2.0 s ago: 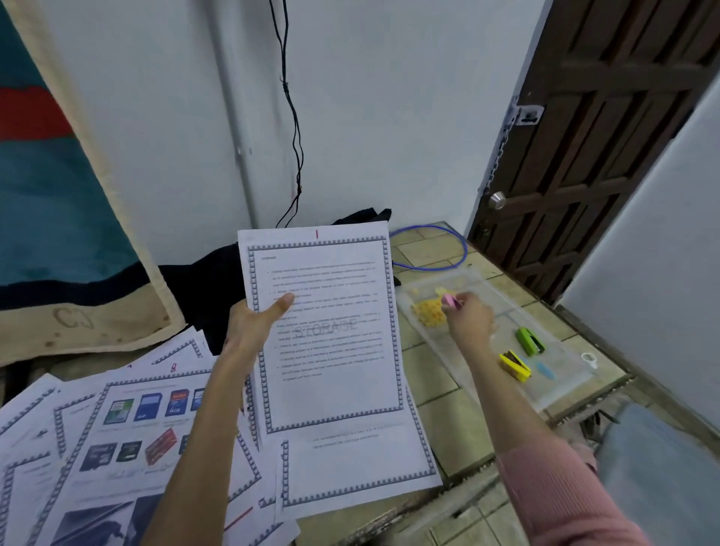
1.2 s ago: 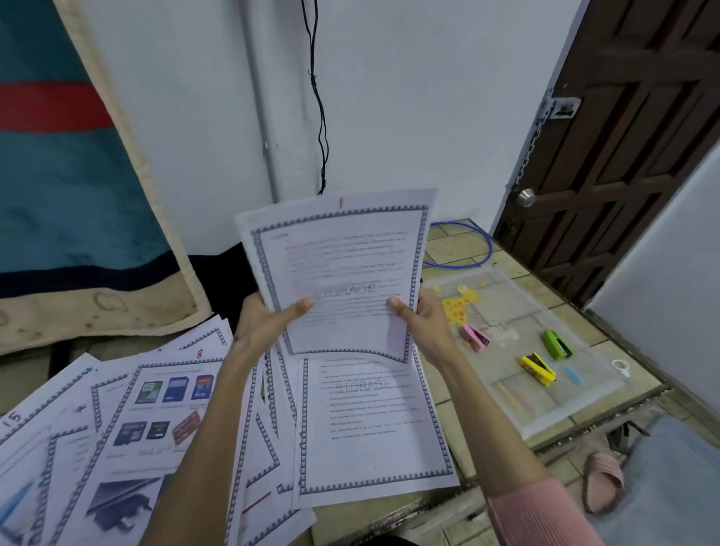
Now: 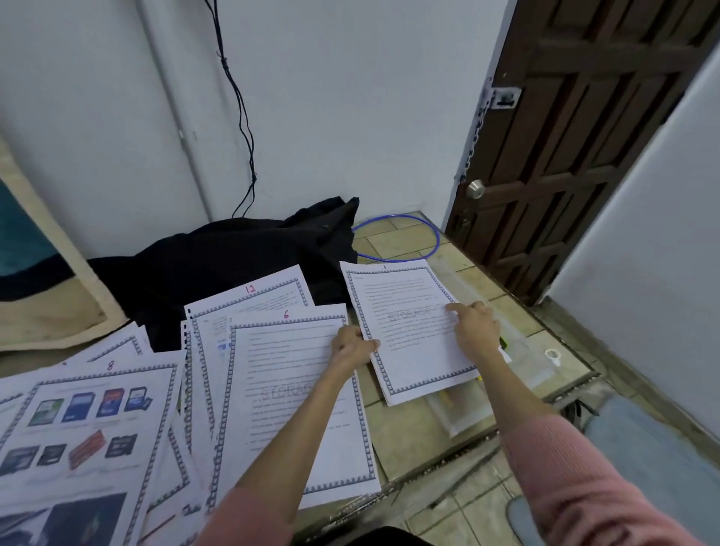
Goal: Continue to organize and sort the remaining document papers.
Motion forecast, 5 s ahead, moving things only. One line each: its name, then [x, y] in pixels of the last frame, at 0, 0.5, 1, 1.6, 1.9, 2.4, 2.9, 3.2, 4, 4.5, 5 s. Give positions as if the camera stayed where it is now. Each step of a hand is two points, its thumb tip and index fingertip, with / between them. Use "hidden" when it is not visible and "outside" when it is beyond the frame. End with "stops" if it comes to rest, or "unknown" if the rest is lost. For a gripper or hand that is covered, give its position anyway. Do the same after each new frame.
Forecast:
text page numbered 6: [287, 400] [287, 400] [287, 400] [287, 400] [287, 400] [278, 402] [225, 406] [228, 465] [236, 462] [243, 405] [245, 390]
page 12 with blue table: [231, 315] [231, 315] [231, 315] [231, 315] [231, 315] [231, 315] [231, 315] [254, 353] [253, 342] [226, 290] [226, 290]
page 8 with memory card pictures: [73, 462] [73, 462] [73, 462] [73, 462] [73, 462] [73, 462] [73, 462] [73, 462] [73, 462] [60, 473] outside
left hand: [379, 342]/[370, 339] [195, 372]/[182, 357] [191, 374]/[189, 362] [207, 366]/[180, 369] [215, 363]/[202, 361] [210, 351]/[215, 348] [134, 344]/[155, 349] [183, 326]/[171, 327] [217, 367]/[210, 370] [50, 435]/outside outside
right hand: [466, 319]/[450, 305] [253, 365]/[267, 343] [225, 388]/[238, 360] [274, 364]/[271, 350] [270, 363]/[266, 350] [271, 363]/[264, 352] [281, 383]/[278, 376] [280, 409]/[281, 402] [288, 402]/[283, 394] [289, 372]/[284, 363] [289, 349]/[289, 357]

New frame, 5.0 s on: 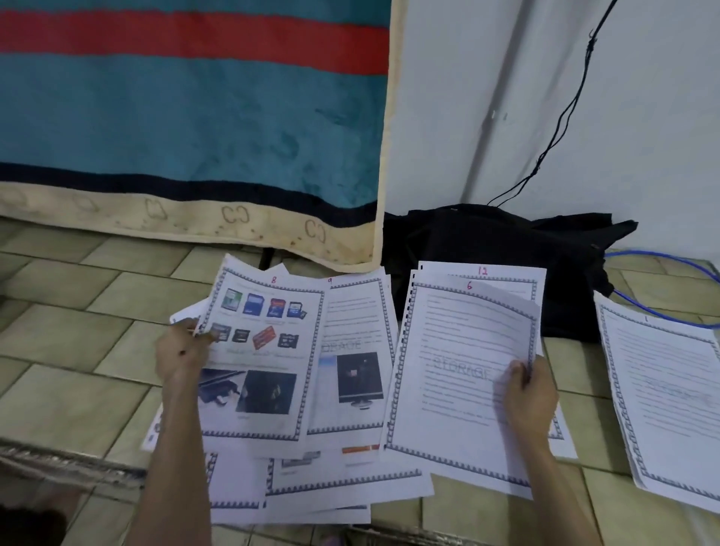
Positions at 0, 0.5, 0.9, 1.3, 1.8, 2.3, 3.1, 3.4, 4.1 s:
text page numbered 6: [464, 377] [463, 376] [469, 370] [483, 364] [468, 376] [466, 390] [514, 406] stops
page 8 with memory card pictures: [257, 355] [215, 365] [215, 365] [215, 365] [215, 365] [215, 365] [221, 369] [199, 376] [199, 371]
page 9 with monitor picture: [351, 355] [351, 355] [341, 351] [342, 345] [302, 333] [323, 337] [358, 363] [371, 365] [459, 372]
left hand: [214, 335]/[198, 332] [305, 344]/[290, 314] [380, 470]/[380, 382] [356, 399]/[356, 398] [248, 404]/[265, 380] [294, 390]/[304, 381] [307, 395]/[273, 363] [243, 380]/[244, 388] [260, 376]/[244, 381]
right hand: [520, 362]/[517, 369] [512, 361]/[533, 342] [527, 371]/[521, 363] [535, 370]/[529, 360] [521, 363]/[512, 354] [515, 379]/[511, 358] [414, 416]/[395, 403] [448, 387]/[424, 391] [506, 389]/[490, 380]

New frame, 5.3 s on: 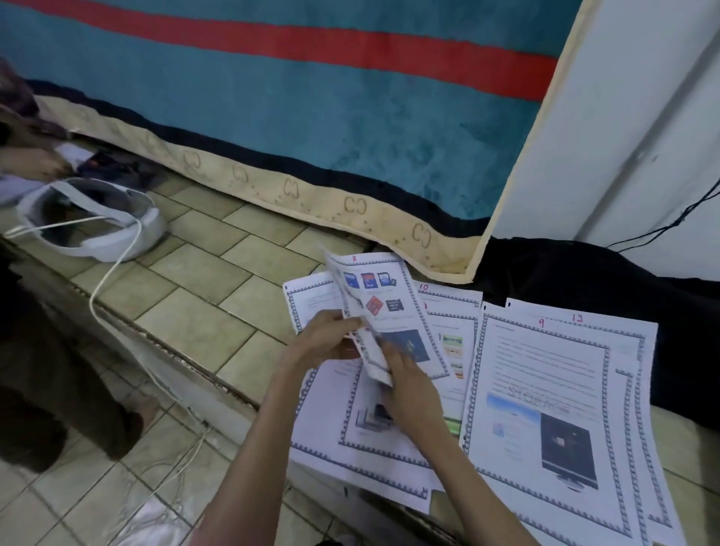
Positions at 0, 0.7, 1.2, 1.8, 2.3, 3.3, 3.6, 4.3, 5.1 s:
text page numbered 6: [622, 450] [622, 450] [622, 450] [622, 450] [622, 450] [554, 529] [566, 539] [662, 320] [578, 303]
page 8 with memory card pictures: [385, 315] [437, 301] [448, 299] [407, 316] [380, 326] [350, 298] stops
text page numbered 7: hidden [333, 376] [325, 332] [317, 321] [301, 296] [420, 365] [419, 366] [421, 369] [413, 370]
page 15 with blue picture: [309, 304] [325, 287] hidden hidden hidden [315, 302] stops
left hand: [366, 316]/[367, 323] [307, 318]/[297, 294] [304, 296]/[297, 294] [291, 284]/[283, 286] [268, 250]/[257, 251] [394, 318]/[392, 315] [394, 318]/[388, 314] [394, 318]/[390, 315] [387, 311]/[389, 315]
right hand: [379, 378]/[383, 333] [449, 353]/[461, 353] [460, 359]/[465, 351] [363, 386]/[379, 347] [373, 368]/[379, 337] [575, 418]/[633, 426] [591, 413]/[626, 429] outside [706, 303]/[706, 304]

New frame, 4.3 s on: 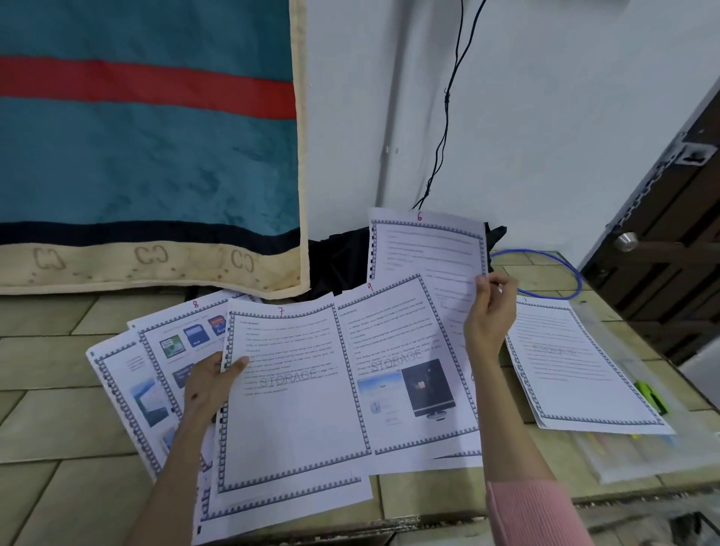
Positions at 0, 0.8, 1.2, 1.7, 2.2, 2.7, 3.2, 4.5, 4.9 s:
text page numbered 6: [433, 270] [378, 281] [315, 384] [272, 394] [279, 427] [265, 407] [384, 341] [364, 370] [356, 400]
page 8 with memory card pictures: [186, 355] [186, 355] [186, 355] [186, 355] [206, 331] [191, 319] hidden hidden hidden
text page numbered 7: [290, 392] [284, 397] [235, 408] hidden hidden hidden hidden hidden hidden
mostly blank page numbered 10: [271, 319] [271, 319] [271, 319] [271, 319] [271, 319] [271, 319] [271, 319] [256, 322] [229, 320]
left hand: [246, 355]/[241, 354] [235, 352]/[240, 354] [232, 340]/[240, 349] [220, 348]/[229, 348] [164, 347]/[166, 359] [178, 338]/[198, 327] [282, 317]/[285, 336] [215, 369]/[207, 370] [192, 356]/[191, 355]
right hand: [484, 276]/[485, 280] [453, 247]/[453, 248] [371, 333]/[371, 333] [329, 365]/[336, 367] [323, 376]/[318, 370] [311, 352]/[300, 343] [429, 319]/[437, 315] [399, 348]/[403, 337] [392, 369]/[385, 362]

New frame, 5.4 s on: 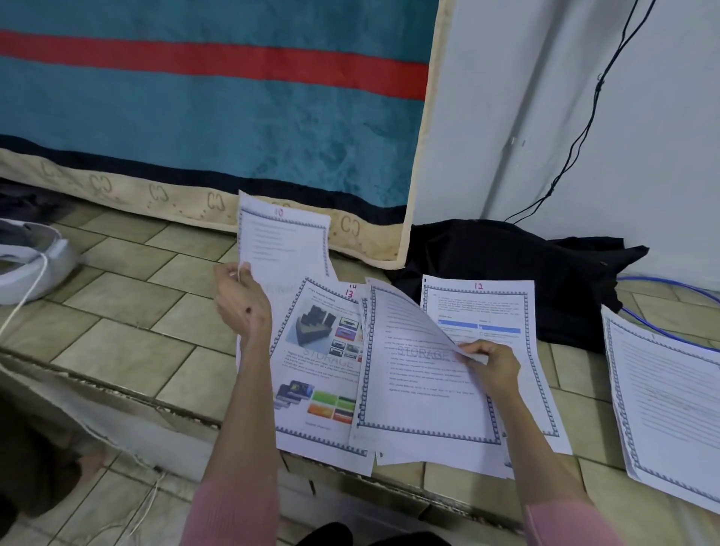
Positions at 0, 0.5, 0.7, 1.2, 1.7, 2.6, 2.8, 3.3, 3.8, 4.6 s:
text page numbered 6: [422, 377] [440, 338] [449, 331] [451, 332] [355, 351] [354, 296] [358, 264] [368, 280] stops
mostly blank page numbered 10: [281, 265] [287, 192] [286, 248] [324, 343] [294, 332] hidden hidden hidden hidden hidden
left hand: [240, 264]/[235, 271] [241, 166]/[247, 167] [235, 186]/[242, 183] [288, 309]/[290, 315] [321, 331]/[305, 318] [318, 264]/[298, 257] [319, 226]/[306, 232] [335, 271]/[322, 265] [323, 262]/[325, 261] [340, 293]/[322, 285]
right hand: [454, 355]/[461, 355] [477, 332]/[476, 328] [485, 328]/[512, 348] [483, 332]/[486, 339] [393, 337]/[394, 319] [386, 292]/[387, 275] [388, 266]/[393, 250] [389, 299]/[398, 278] [396, 285]/[401, 267] [384, 307]/[393, 287]

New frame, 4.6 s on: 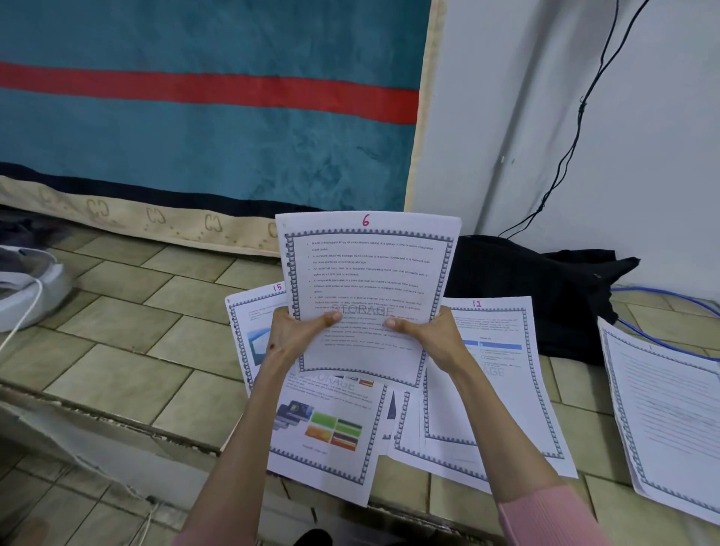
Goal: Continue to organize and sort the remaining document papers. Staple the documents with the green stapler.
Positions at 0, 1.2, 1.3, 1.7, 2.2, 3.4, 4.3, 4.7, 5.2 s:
green stapler: hidden outside outside outside outside [546, 239] [533, 243] [522, 250] [519, 266]
text page numbered 6: [366, 302] [479, 368] [482, 369] [494, 373] [502, 372] [538, 377] [514, 347] [500, 360] [493, 375]
left hand: [339, 312]/[320, 305] [479, 313]/[467, 309] [485, 315]/[472, 312] [501, 322]/[488, 317] [511, 321]/[501, 317] [531, 319]/[532, 313] [512, 265]/[516, 270] [501, 268]/[503, 257] [500, 287]/[503, 274]
right hand: [383, 325]/[391, 305] [710, 393]/[712, 414] outside outside outside [529, 242]/[528, 233] [515, 245]/[515, 239] [505, 253]/[506, 254] [506, 265]/[502, 261]

